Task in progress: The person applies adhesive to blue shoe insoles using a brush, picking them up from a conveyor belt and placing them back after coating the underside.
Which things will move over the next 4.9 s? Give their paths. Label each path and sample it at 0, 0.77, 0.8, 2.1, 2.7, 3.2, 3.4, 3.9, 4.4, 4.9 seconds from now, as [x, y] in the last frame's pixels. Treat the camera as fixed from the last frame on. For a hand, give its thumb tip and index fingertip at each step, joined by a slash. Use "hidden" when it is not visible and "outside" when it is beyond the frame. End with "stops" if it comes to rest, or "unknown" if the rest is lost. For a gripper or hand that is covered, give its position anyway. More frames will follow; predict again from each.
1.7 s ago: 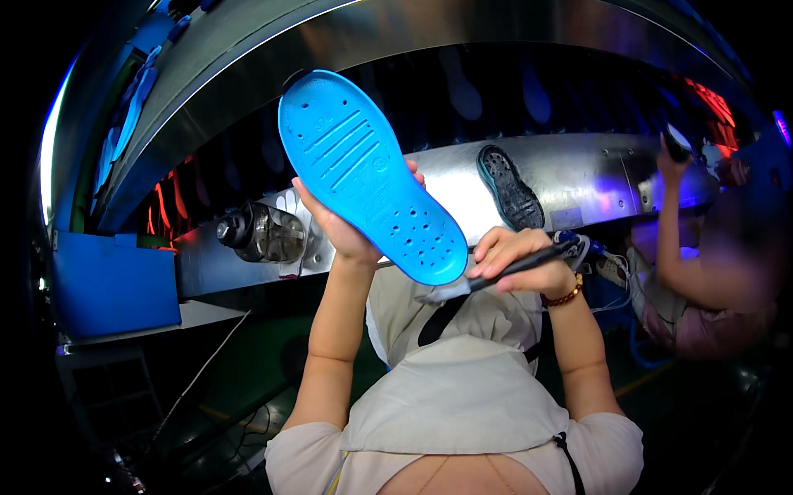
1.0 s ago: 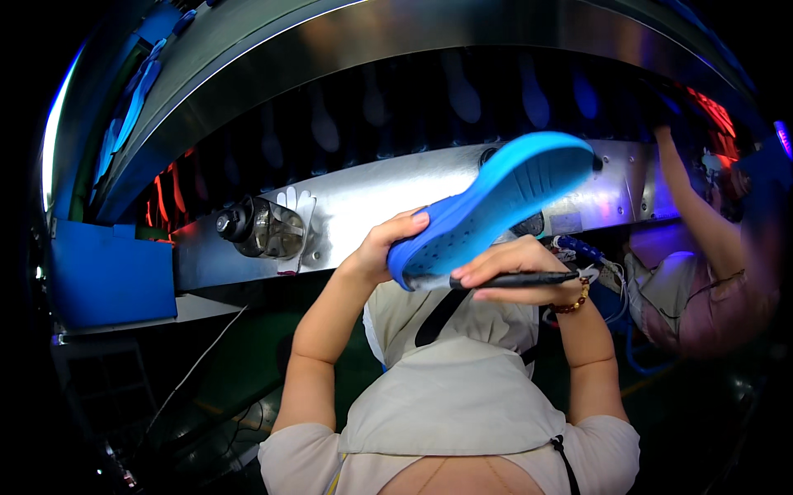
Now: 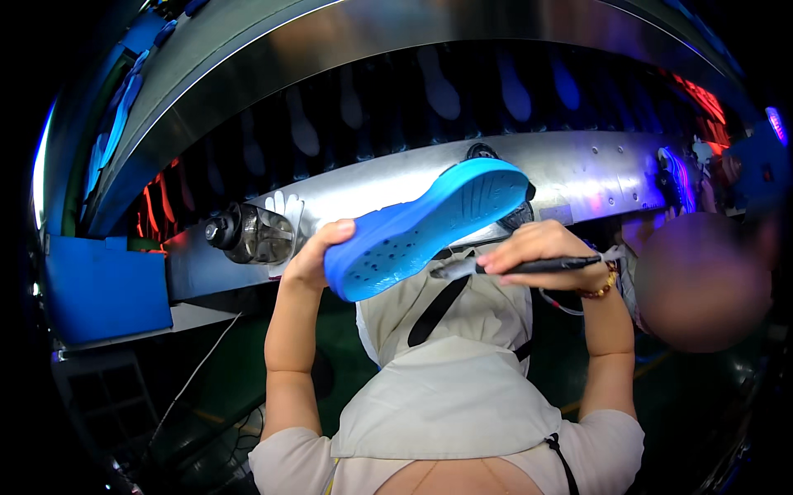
black-handled adhesive brush: [520, 266] [492, 291] [491, 268] [479, 261] [477, 276] [485, 293] [484, 324] [496, 302] [522, 277] [481, 252]
blue shoe sole: [428, 228] [398, 230] [400, 230] [407, 155] [417, 148] [463, 190] [471, 221] [462, 251] [437, 241] [446, 201]
left hand: [336, 218]/[380, 214] [326, 199]/[401, 179] [329, 197]/[405, 177] [338, 212]/[406, 166] [345, 195]/[405, 165] [370, 191]/[426, 182] [406, 203]/[447, 203] [427, 233]/[446, 242] [397, 222]/[418, 231] [389, 199]/[431, 198]
right hand: [506, 288]/[495, 272] [465, 291]/[460, 284] [466, 268]/[460, 257] [475, 274]/[467, 254] [464, 291]/[460, 275] [468, 313]/[461, 300] [473, 330]/[462, 326] [498, 307]/[478, 308] [513, 279]/[500, 273] [473, 262]/[459, 252]

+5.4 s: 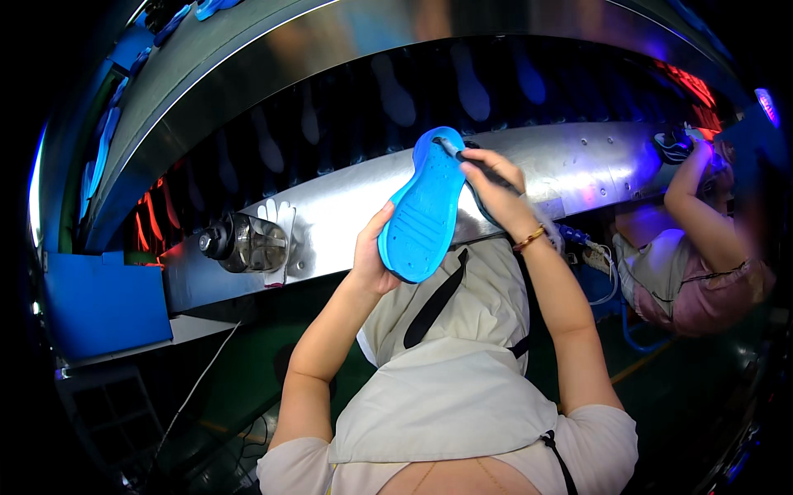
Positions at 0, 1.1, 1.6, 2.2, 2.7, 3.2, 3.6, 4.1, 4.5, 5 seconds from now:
black-handled adhesive brush: [477, 166] [486, 203] [474, 209] [507, 220] [505, 207] [508, 219] [517, 225] [501, 209] [482, 203] [471, 162]
blue shoe sole: [424, 204] [403, 204] [408, 202] [161, 102] outside stops
blue shoe sole: hidden [213, 8] [213, 8] [213, 8] [213, 8] [210, 1] outside [238, 105] [413, 205] [443, 216]
left hand: [388, 203]/[423, 200] [358, 210]/[397, 205] [363, 208]/[406, 202] [110, 171]/[136, 112] [185, 2]/[170, 25] outside [221, 9]/[217, 18] [226, 201]/[258, 153] [361, 201]/[424, 192] [391, 201]/[456, 193]
right hand: [464, 171]/[463, 156] [510, 196]/[490, 190] [486, 206]/[472, 200] [530, 213]/[512, 210] [528, 211]/[511, 194] [506, 225]/[497, 204] [517, 227]/[511, 210] [505, 213]/[496, 197] [485, 205]/[473, 192] [461, 165]/[456, 154]

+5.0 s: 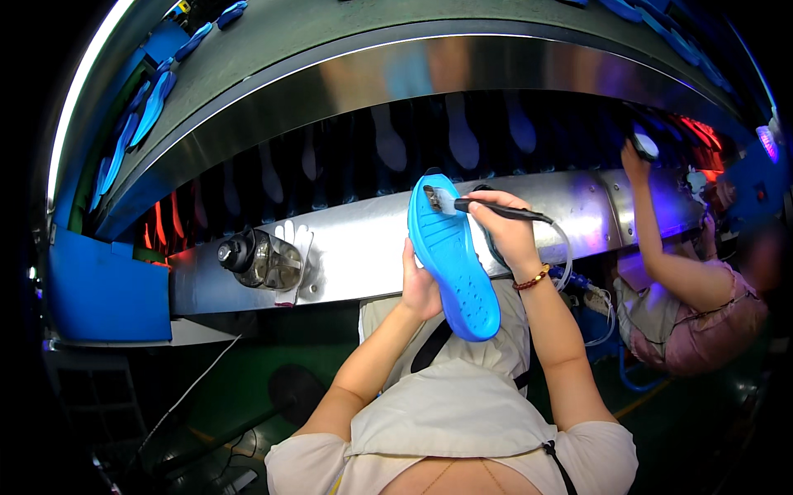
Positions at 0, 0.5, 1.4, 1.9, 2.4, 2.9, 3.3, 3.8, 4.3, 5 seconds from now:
black-handled adhesive brush: [481, 207] [480, 316] [489, 274] [501, 308] [492, 307] [487, 304] [505, 325] [513, 305] [525, 315] [488, 345]
blue shoe sole: [451, 256] [420, 260] [432, 248] [389, 225] [384, 213] [448, 202] [478, 258] [464, 281] [430, 263] [405, 256]
left hand: [403, 238]/[465, 235] [373, 242]/[437, 237] [367, 232]/[442, 219] [322, 225]/[408, 194] [315, 211]/[402, 181] [394, 234]/[442, 217] [429, 254]/[463, 257] [430, 269]/[451, 277] [358, 230]/[405, 240] [348, 221]/[414, 210]
right hand: [472, 209]/[467, 198] [468, 315]/[461, 303] [483, 290]/[471, 278] [490, 318]/[482, 302] [490, 318]/[479, 301] [484, 316]/[473, 298] [493, 343]/[478, 329] [505, 325]/[489, 315] [519, 328]/[508, 314] [472, 346]/[464, 337]

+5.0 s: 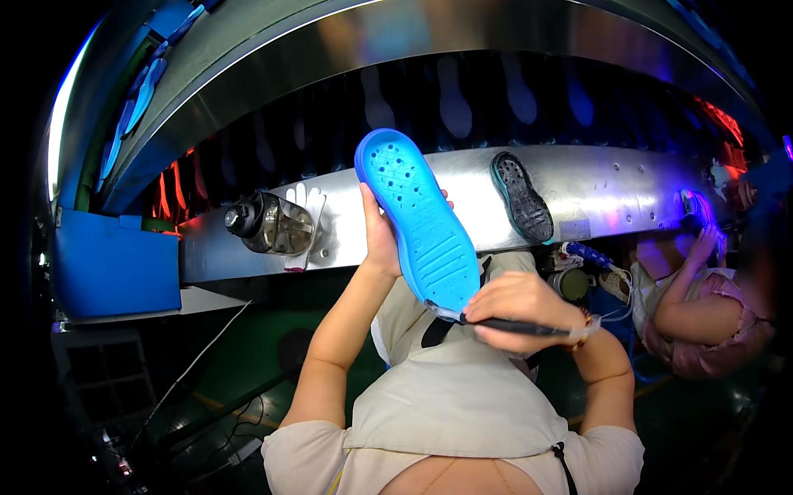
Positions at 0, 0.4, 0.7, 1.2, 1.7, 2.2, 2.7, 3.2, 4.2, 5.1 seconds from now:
black-handled adhesive brush: [502, 324] [505, 303] [503, 307] [508, 267] [496, 267] [493, 261] [522, 293] [542, 267] [512, 266] [535, 235]
blue shoe sole: [419, 223] [423, 218] [404, 209] [395, 185] [436, 149] [436, 141] [489, 230] [466, 249] [444, 180] outside
left hand: [359, 185]/[430, 174] [353, 186]/[432, 163] [327, 182]/[410, 150] [317, 162]/[397, 133] [380, 187]/[431, 168] [370, 174]/[423, 157] [448, 202]/[473, 219] [438, 225]/[447, 237] [357, 196]/[401, 186] outside
right hand: [486, 324]/[478, 314] [484, 299]/[475, 285] [496, 315]/[486, 301] [511, 277]/[500, 258] [487, 284]/[478, 262] [486, 282]/[475, 264] [510, 303]/[491, 294] [534, 280]/[519, 267] [524, 271]/[509, 256] [540, 239]/[537, 222]

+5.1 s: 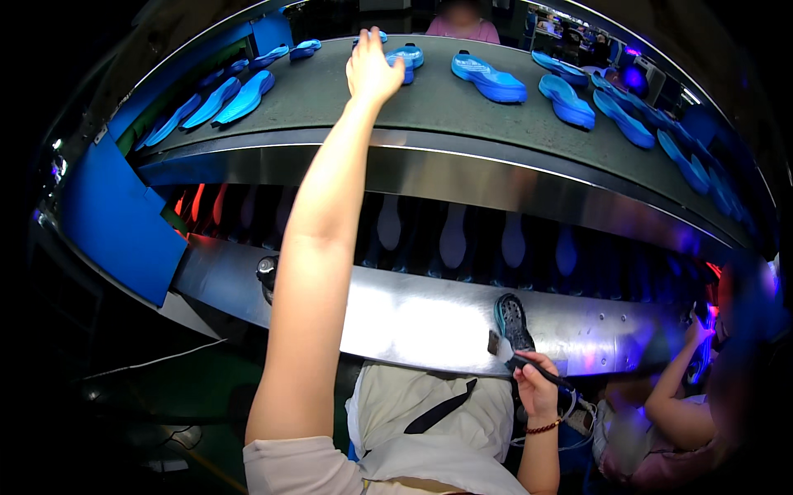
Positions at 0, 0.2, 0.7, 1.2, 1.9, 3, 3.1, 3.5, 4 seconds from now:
black-handled adhesive brush: [523, 364] [526, 369] [538, 363] [536, 344] [483, 363] [507, 375] [513, 391] [525, 381] [511, 367]
blue shoe sole: [403, 62] [399, 62] [416, 128] [427, 321] [457, 336] [463, 321] [451, 315] [450, 300] [482, 278]
left hand: [401, 63]/[375, 34] [404, 88]/[389, 61] [389, 122]/[380, 118] [390, 321]/[440, 320] [423, 316]/[464, 322] [408, 299]/[475, 301] [396, 295]/[470, 296] [389, 277]/[464, 277] [422, 300]/[476, 294]
right hand: [526, 368]/[527, 354] [529, 371]/[529, 358] [540, 364]/[539, 351] [543, 348]/[541, 335] [475, 359]/[477, 348] [500, 381]/[498, 367] [499, 397]/[495, 383] [510, 396]/[508, 381] [513, 376]/[506, 361]

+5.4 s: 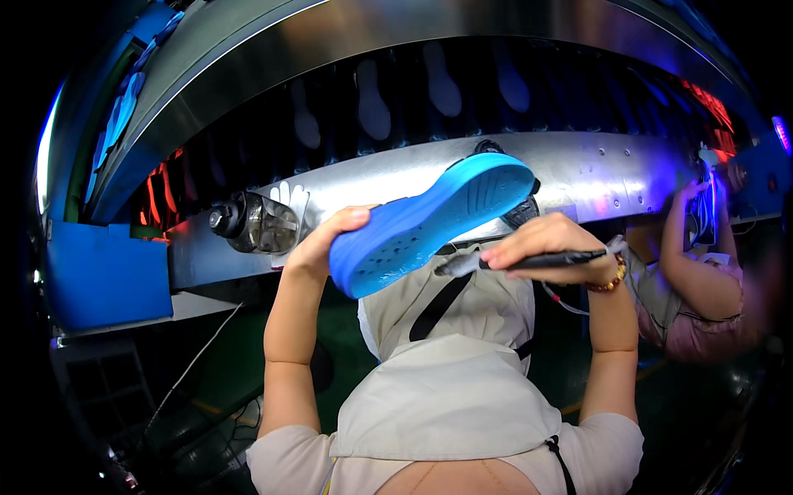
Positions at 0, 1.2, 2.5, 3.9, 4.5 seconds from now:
black-handled adhesive brush: [523, 261] [500, 245] [487, 275] [541, 260] [509, 237]
blue shoe sole: [430, 224] [394, 204] [421, 136] [472, 241] [472, 204]
left hand: [354, 202]/[398, 204] [311, 178]/[395, 140] [358, 176]/[412, 150] [444, 220]/[450, 231] [422, 191]/[455, 196]
right hand: [512, 277]/[497, 263] [490, 265]/[479, 250] [485, 281]/[475, 263] [532, 270]/[517, 261] [504, 244]/[490, 230]

